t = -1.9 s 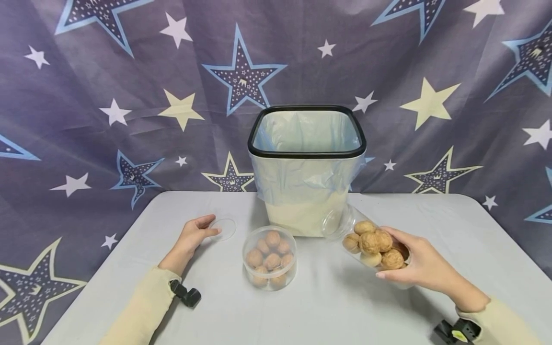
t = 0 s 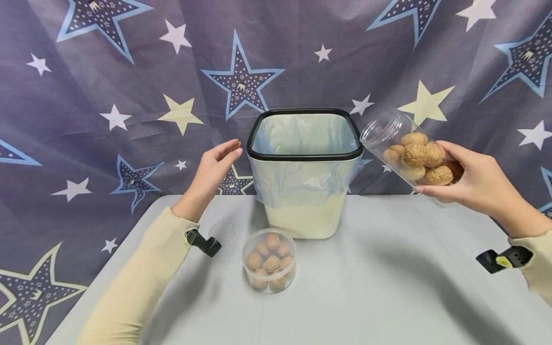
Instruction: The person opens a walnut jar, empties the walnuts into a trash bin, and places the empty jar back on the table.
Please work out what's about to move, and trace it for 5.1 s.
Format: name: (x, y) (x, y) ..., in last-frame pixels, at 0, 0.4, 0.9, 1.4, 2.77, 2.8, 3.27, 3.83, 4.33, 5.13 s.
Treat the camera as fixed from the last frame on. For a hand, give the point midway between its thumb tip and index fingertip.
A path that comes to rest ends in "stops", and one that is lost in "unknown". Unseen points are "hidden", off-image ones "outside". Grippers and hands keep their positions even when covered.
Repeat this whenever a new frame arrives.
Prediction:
tall clear plastic jar: (411, 153) (403, 136) (391, 123) (376, 117) (368, 96) (368, 95) (365, 98) (360, 101) (354, 105) (348, 111)
bunch of golden-brown walnuts: (423, 160) (415, 141) (403, 128) (386, 121) (379, 97) (379, 97) (376, 99) (370, 102) (364, 105) (353, 109)
left hand: (235, 146) (244, 127) (258, 121) (260, 125) (260, 131) stops
right hand: (414, 173) (406, 156) (396, 141) (380, 134) (378, 102) (378, 101) (376, 104) (371, 106) (366, 107) (361, 107)

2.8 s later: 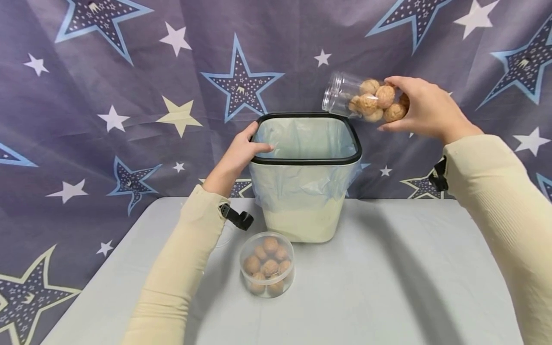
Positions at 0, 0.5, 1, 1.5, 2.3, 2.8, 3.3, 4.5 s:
tall clear plastic jar: (367, 100) (364, 103) (359, 106) (353, 109) (348, 115) stops
bunch of golden-brown walnuts: (378, 102) (375, 104) (369, 106) (363, 109) (352, 113) (345, 120) stops
right hand: (377, 106) (375, 108) (370, 110) (365, 112) (360, 112) stops

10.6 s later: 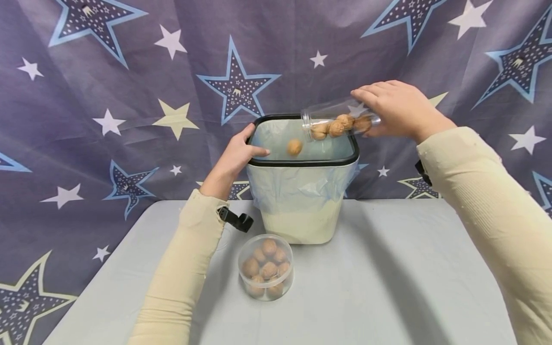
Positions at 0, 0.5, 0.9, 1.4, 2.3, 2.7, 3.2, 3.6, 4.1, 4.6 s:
bunch of golden-brown walnuts: (341, 127) (342, 126) (342, 127) (341, 127) (338, 127) (332, 128) (329, 129) (327, 130) stops

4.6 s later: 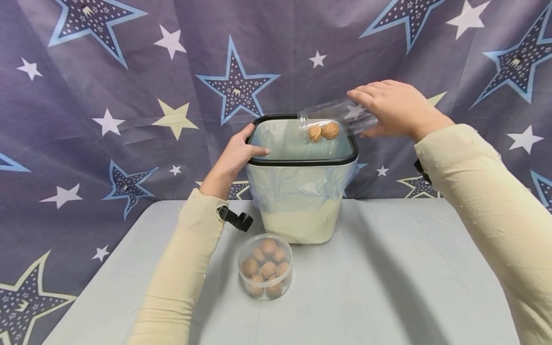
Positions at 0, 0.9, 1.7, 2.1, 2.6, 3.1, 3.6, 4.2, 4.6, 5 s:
tall clear plastic jar: (339, 119) (342, 114) (345, 115) (343, 115) (345, 116) (343, 119) (345, 118) (343, 111) (366, 98) (385, 135)
right hand: (352, 115) (355, 111) (358, 111) (358, 108) (359, 110) (356, 113) (358, 111) (356, 109) (377, 111) (388, 148)

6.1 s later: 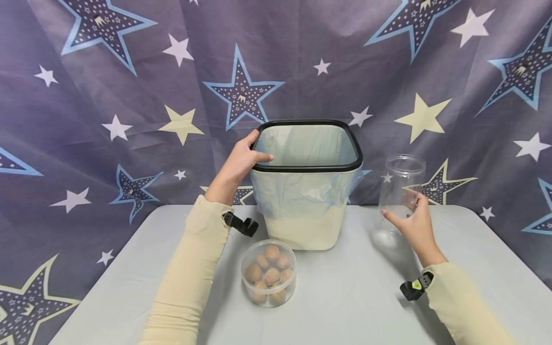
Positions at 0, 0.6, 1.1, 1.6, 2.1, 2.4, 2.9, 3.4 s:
tall clear plastic jar: (400, 190) (396, 208) (392, 215) stops
right hand: (389, 200) (385, 212) (384, 216) (384, 218) (391, 212) (403, 206) (407, 197) (350, 231)

